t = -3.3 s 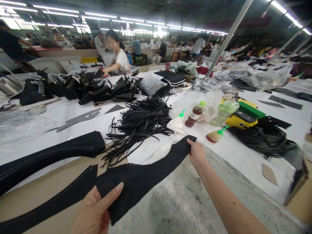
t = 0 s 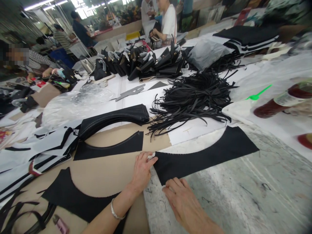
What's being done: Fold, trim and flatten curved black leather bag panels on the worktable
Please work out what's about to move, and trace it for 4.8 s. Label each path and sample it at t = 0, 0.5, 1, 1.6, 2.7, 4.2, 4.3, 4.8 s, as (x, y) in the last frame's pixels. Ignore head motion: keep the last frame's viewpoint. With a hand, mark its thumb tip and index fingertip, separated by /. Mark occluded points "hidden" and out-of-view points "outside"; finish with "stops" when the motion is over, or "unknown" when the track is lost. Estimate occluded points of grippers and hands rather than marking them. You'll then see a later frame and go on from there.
curved black leather panel: (202, 160) (201, 161) (199, 163) (199, 163) (195, 163) (200, 164) stops
left hand: (146, 167)/(158, 159) (147, 179)/(159, 173) (146, 184)/(160, 173) (125, 191)/(132, 185) (156, 150)/(154, 149) (151, 151)/(155, 153) stops
right hand: (170, 194)/(162, 193) (168, 199)/(157, 185) (171, 198)/(161, 184) (165, 224)/(154, 214) (167, 198)/(160, 190) (173, 194)/(166, 184) stops

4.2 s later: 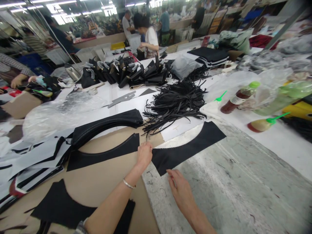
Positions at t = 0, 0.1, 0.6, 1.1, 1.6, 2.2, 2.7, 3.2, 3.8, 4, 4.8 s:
left hand: (149, 148)/(152, 149) (149, 148)/(152, 149) (149, 148)/(151, 148) (150, 148)/(153, 149) (152, 147)/(154, 149) (151, 150)/(152, 147) (150, 148)/(154, 150) (153, 148)/(154, 148) (160, 157)/(159, 154) (161, 156)/(160, 153) (155, 160)/(151, 155)
right hand: (172, 177)/(165, 172) (172, 177)/(165, 172) (172, 178)/(166, 172) (172, 177)/(166, 172) (173, 178)/(167, 170) (172, 177)/(166, 169) (172, 176)/(166, 169) (174, 174)/(167, 166) (179, 168)/(169, 158) (182, 168)/(171, 157) (177, 167)/(167, 160)

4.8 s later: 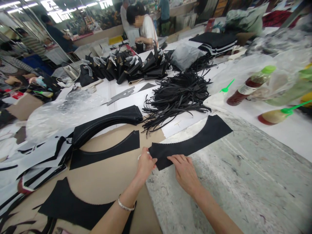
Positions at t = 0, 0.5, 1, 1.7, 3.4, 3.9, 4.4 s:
curved black leather panel: (192, 146) (192, 144) (192, 146) (180, 150) stops
left hand: (155, 158)/(151, 153) (153, 158)/(157, 150) (151, 160)/(153, 154) (117, 208)/(119, 205) unknown
right hand: (179, 166)/(168, 158) (169, 170)/(159, 163) (161, 183)/(153, 175) (158, 225)/(146, 211) unknown

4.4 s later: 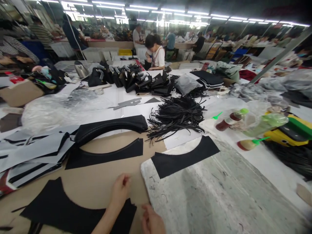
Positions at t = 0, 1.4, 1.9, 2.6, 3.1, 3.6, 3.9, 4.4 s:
curved black leather panel: (187, 159) (196, 158) (199, 159) (189, 162) (187, 164) (185, 163) (185, 162) (188, 161)
left hand: (130, 179)/(131, 179) (167, 155)/(164, 156) (170, 152)/(164, 153) (161, 157)/(157, 155) (155, 166)/(157, 159) (167, 182)/(170, 174) (170, 181)/(170, 174) (171, 181)/(173, 174)
right hand: (146, 213)/(144, 206) (181, 185)/(177, 180) (182, 171)/(175, 173) (171, 173)/(166, 179) (171, 183)/(169, 190) (217, 148)/(219, 147) (214, 148)/(217, 148) (213, 145)/(214, 148)

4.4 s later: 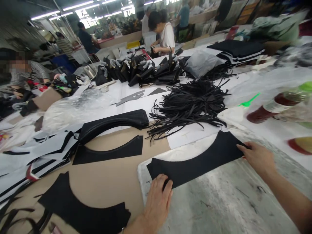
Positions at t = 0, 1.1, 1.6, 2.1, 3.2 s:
left hand: (170, 191)/(173, 182) (162, 173)/(162, 161) (161, 174)/(159, 162) (154, 190)/(158, 184) (98, 228)/(108, 222)
right hand: (239, 145)/(241, 148) (242, 144)/(239, 138) (231, 139)/(222, 132) (221, 165)/(215, 155) (142, 176)/(142, 166)

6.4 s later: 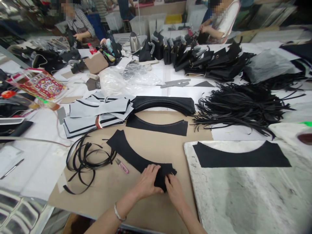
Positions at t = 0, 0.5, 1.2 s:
curved black leather panel: (136, 162) (129, 151) (36, 111)
left hand: (163, 190)/(161, 168) (130, 147)/(132, 147) outside
right hand: (167, 176)/(163, 179) (167, 179)/(163, 170) (164, 179)/(163, 169)

